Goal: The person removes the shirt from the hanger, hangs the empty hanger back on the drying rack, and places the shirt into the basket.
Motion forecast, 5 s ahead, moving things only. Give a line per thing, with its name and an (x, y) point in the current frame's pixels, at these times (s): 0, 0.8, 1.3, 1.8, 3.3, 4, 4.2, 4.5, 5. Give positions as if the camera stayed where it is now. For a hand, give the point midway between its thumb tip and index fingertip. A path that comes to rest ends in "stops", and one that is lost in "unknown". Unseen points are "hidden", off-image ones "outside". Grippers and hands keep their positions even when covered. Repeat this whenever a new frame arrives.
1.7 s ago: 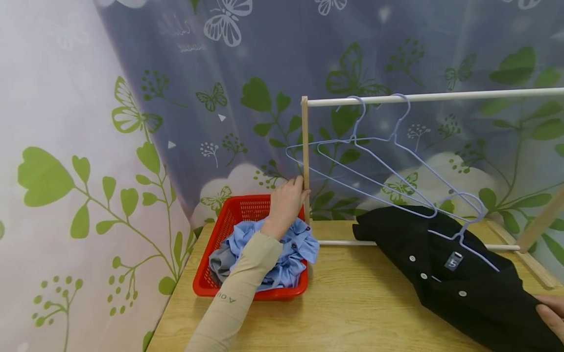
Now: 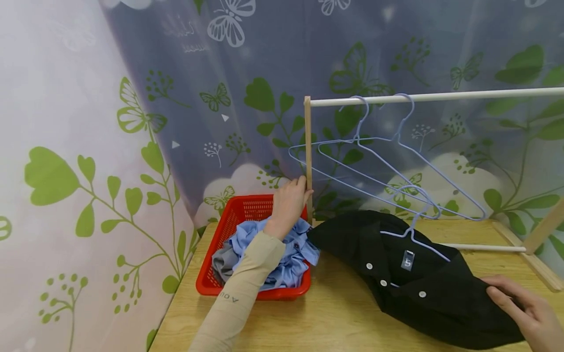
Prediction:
black button-up shirt: (416, 282) (414, 279) (418, 275) (410, 275) (383, 267) stops
light blue wire hanger: (408, 248) (411, 244) (412, 232) (404, 223) (361, 217) (360, 220) (360, 220) stops
left hand: (307, 188) (319, 209) (315, 219) (305, 222) (270, 231) (277, 232) (280, 232) (284, 232) (287, 232)
right hand: (468, 278) (476, 268) (479, 253) (477, 236) (434, 224) stops

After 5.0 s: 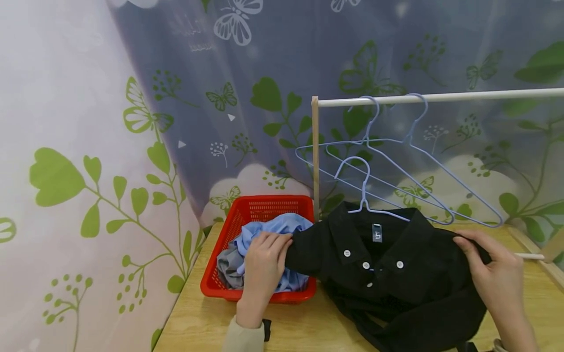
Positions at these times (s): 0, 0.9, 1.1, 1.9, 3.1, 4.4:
black button-up shirt: (392, 277) (393, 279) (393, 280) (394, 279) (404, 279) (401, 282)
light blue wire hanger: (366, 228) (363, 234) (362, 235) (362, 235) (365, 236) (377, 242)
left hand: (292, 235) (299, 237) (302, 237) (313, 232) (310, 232) (320, 234)
right hand: (447, 231) (448, 231) (448, 232) (446, 233) (484, 227) (456, 233)

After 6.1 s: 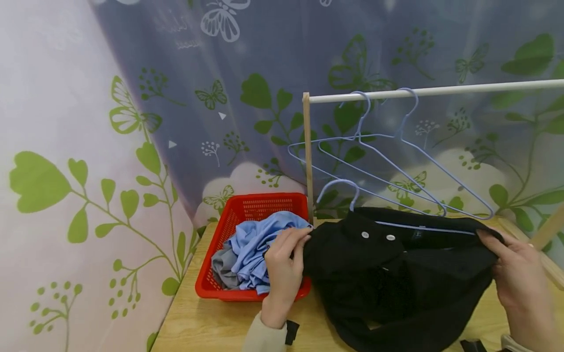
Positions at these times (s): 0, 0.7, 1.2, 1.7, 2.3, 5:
black button-up shirt: (398, 279) (399, 281) (390, 279) (388, 280) (389, 285) (377, 288)
light blue wire hanger: (361, 233) (356, 236) (359, 235) (357, 239) (362, 245) (430, 175)

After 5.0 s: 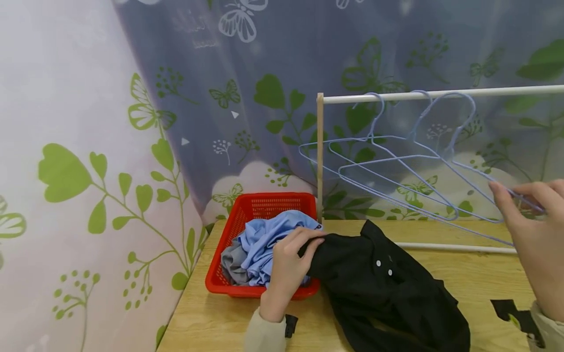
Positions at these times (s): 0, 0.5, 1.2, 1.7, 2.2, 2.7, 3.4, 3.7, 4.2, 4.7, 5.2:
black button-up shirt: (388, 288) (386, 289) (385, 290) (387, 290) (394, 301) (389, 301) (386, 301) (388, 299) (381, 298) (385, 300) (380, 258)
light blue wire hanger: (442, 178) (394, 148) (351, 159) stops
left hand: (322, 233) (325, 235) (332, 238) (343, 243) (377, 279) (374, 311) (361, 294) (361, 292) (364, 289) (374, 285) (361, 246)
right hand: (494, 188) (435, 156) (376, 165) (386, 176) (385, 243) (390, 302) (397, 310) (387, 300) (383, 296) (394, 292) (385, 254)

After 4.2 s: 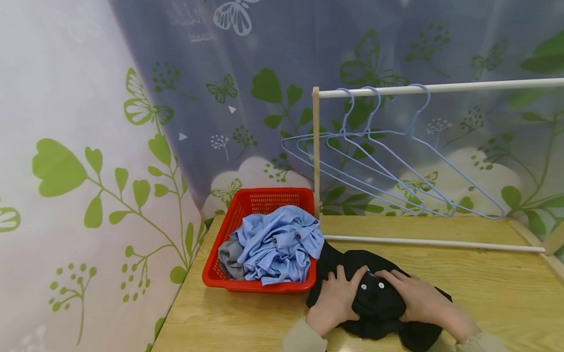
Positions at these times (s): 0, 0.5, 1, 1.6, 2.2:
black button-up shirt: (377, 294) (380, 296) (375, 255) (298, 211) (275, 211)
left hand: (361, 285) (370, 282) (356, 242) (283, 200) (254, 203)
right hand: (379, 292) (389, 288) (379, 251) (306, 211) (284, 213)

